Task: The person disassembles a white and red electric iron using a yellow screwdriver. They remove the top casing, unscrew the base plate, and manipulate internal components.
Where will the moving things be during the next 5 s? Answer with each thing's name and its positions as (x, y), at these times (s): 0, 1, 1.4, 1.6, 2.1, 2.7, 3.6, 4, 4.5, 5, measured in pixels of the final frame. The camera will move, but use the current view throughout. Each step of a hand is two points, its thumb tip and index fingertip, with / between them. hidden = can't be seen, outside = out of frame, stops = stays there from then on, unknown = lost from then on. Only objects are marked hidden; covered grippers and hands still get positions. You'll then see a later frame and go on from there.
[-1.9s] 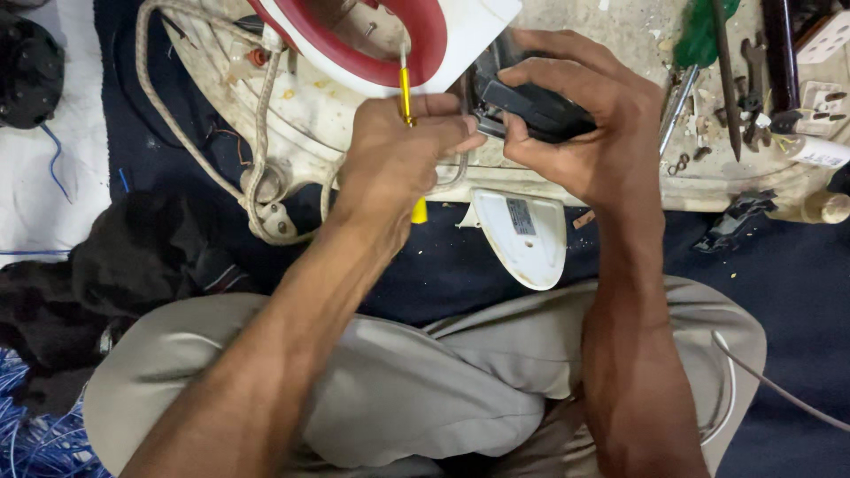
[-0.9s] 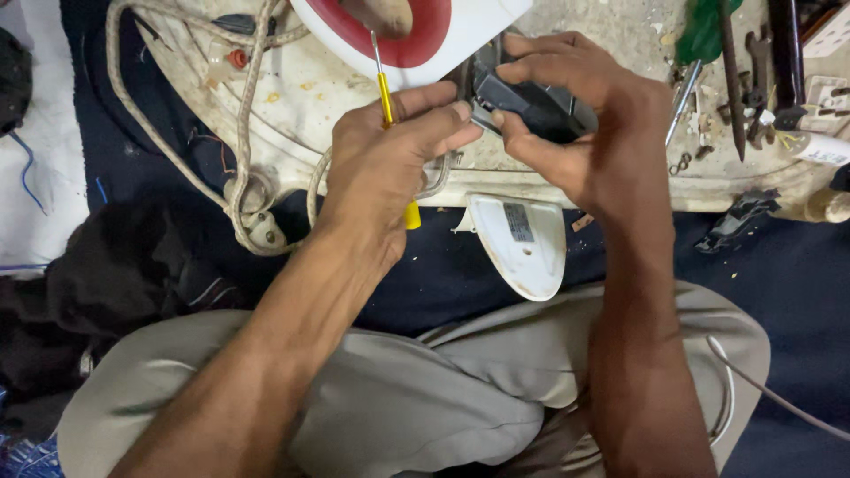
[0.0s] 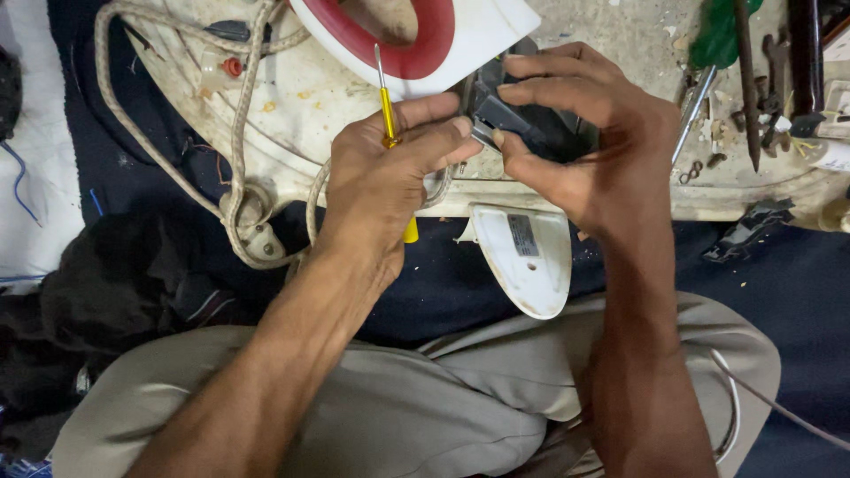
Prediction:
yellow screwdriver: (390, 135) (407, 130) (400, 127) (402, 127) (402, 128) (401, 129) (405, 128) (403, 129) (409, 131) (414, 130)
white and red electric iron: (398, 33) (405, 25) (407, 10) (411, 12) (414, 16) (409, 7) (406, 28) (397, 30) (404, 32) (405, 27)
left hand: (462, 130)/(455, 105) (470, 128)/(465, 101) (467, 123)/(462, 97) (469, 122)/(465, 95) (466, 121)/(464, 95) (467, 124)/(462, 97) (469, 121)/(464, 94) (466, 119)/(462, 94) (471, 119)/(466, 95) (474, 120)/(471, 97)
right hand: (502, 141)/(515, 96) (503, 142)/(518, 91) (499, 140)/(526, 89) (502, 135)/(529, 86) (498, 133)/(519, 83) (501, 137)/(518, 76) (503, 136)/(516, 87) (500, 138)/(510, 88) (501, 128)/(511, 86) (508, 139)/(523, 91)

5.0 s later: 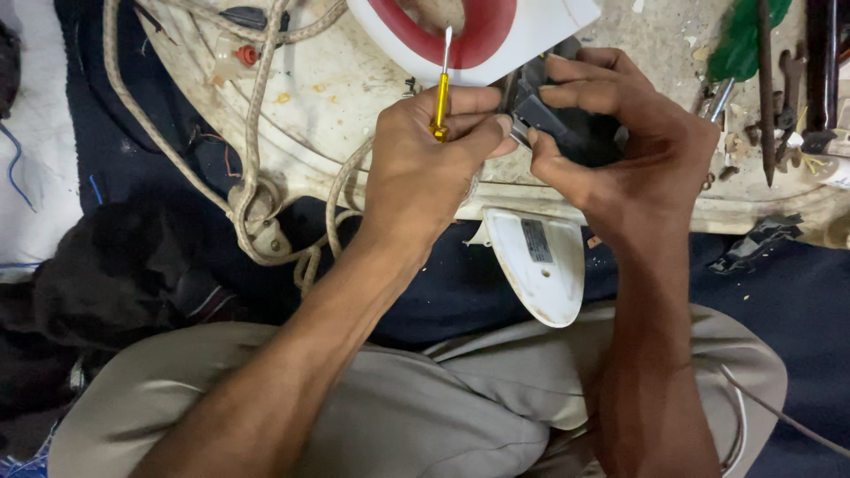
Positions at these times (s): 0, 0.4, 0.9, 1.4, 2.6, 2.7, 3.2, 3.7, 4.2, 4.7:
yellow screwdriver: (440, 129) (436, 124) (428, 127) (433, 128) (458, 122) (474, 137) (522, 122) (561, 57) (564, 58) (570, 63)
white and red electric iron: (458, 27) (464, 22) outside outside (406, 8) stops
dark grey iron base plate: (574, 122) (572, 124) (583, 132) (583, 133) (577, 138) (579, 138) (582, 138) (578, 142) stops
left hand: (502, 122)/(497, 98) (497, 125)/(493, 101) (504, 107)/(498, 110) (483, 138)/(476, 138) (463, 163)/(431, 136) (459, 164)/(451, 133) (533, 151)/(541, 94) (558, 94)/(573, 23) (564, 96)/(578, 21) (568, 107)/(582, 28)
right hand: (538, 142)/(556, 94) (533, 149)/(552, 102) (510, 156)/(522, 124) (503, 169)/(512, 138) (493, 181)/(500, 161) (494, 178)/(501, 158) (499, 182)/(521, 129) (493, 183)/(518, 124) (495, 183)/(516, 128) (496, 181)/(511, 134)

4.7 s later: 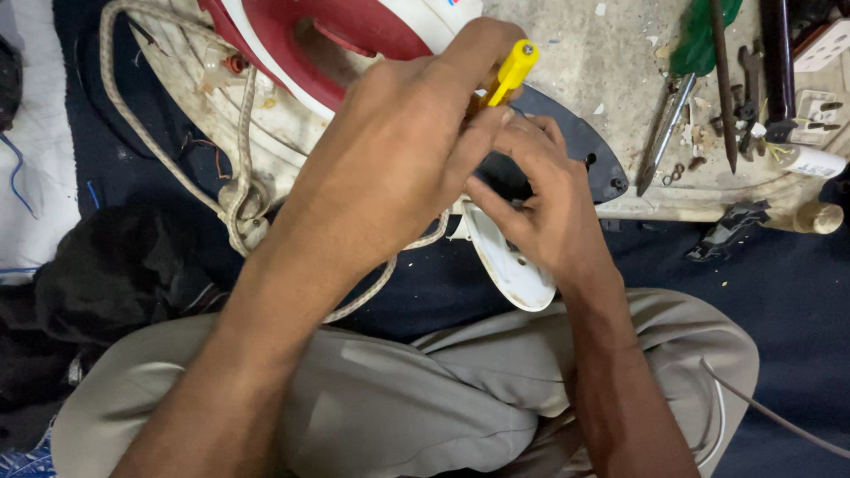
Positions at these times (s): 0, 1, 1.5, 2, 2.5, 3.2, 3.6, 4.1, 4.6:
yellow screwdriver: (509, 77) (509, 92) (522, 100) (512, 106) (498, 75) (495, 100) (495, 104) (498, 122) (511, 123)
left hand: (511, 116)/(514, 46) (530, 123)/(508, 53) (530, 130)/(522, 71) (505, 137)/(522, 90) (516, 93)/(526, 49) (521, 110)/(531, 71) (530, 106)/(547, 59) (546, 129)/(545, 96) (536, 131)/(557, 78)
right hand: (465, 184)/(476, 139) (466, 185)/(474, 151) (469, 184)/(478, 158) (474, 171)/(478, 154) (479, 163)/(473, 132) (471, 163)/(471, 139) (469, 156)/(479, 140) (480, 157)/(486, 156) (482, 155)/(487, 150)

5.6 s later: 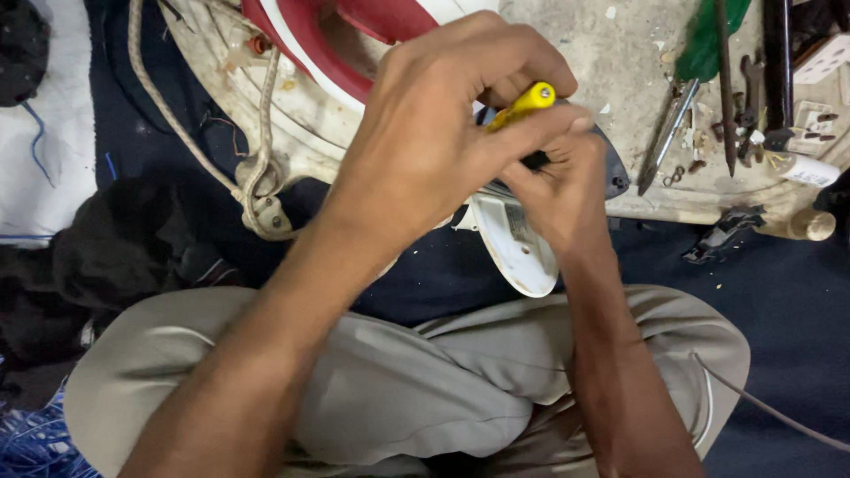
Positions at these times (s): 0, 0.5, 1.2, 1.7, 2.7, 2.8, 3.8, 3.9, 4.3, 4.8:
yellow screwdriver: (521, 108) (530, 113) hidden hidden hidden (499, 133) hidden hidden hidden (516, 115)
dark grey iron base plate: (558, 151) (559, 155) (561, 150) (582, 150) (568, 142) (571, 142) (568, 141) (574, 144) (570, 131) (577, 139)
left hand: (559, 120)/(557, 84) (563, 126)/(599, 83) (544, 80)/(555, 74) (555, 95)/(563, 87) (544, 89)/(542, 62) (544, 86)/(541, 66) (526, 38)/(537, 69) (545, 35)/(547, 72) (539, 63)/(539, 59) (557, 76)/(553, 40)
right hand: (492, 149)/(500, 140) (493, 148)/(501, 139) (489, 152)/(504, 130) (490, 149)/(502, 146) (485, 162)/(490, 142) (483, 160)/(491, 143) (476, 160)/(490, 140) (477, 160)/(493, 139) (484, 156)/(504, 151) (484, 148)/(494, 122)

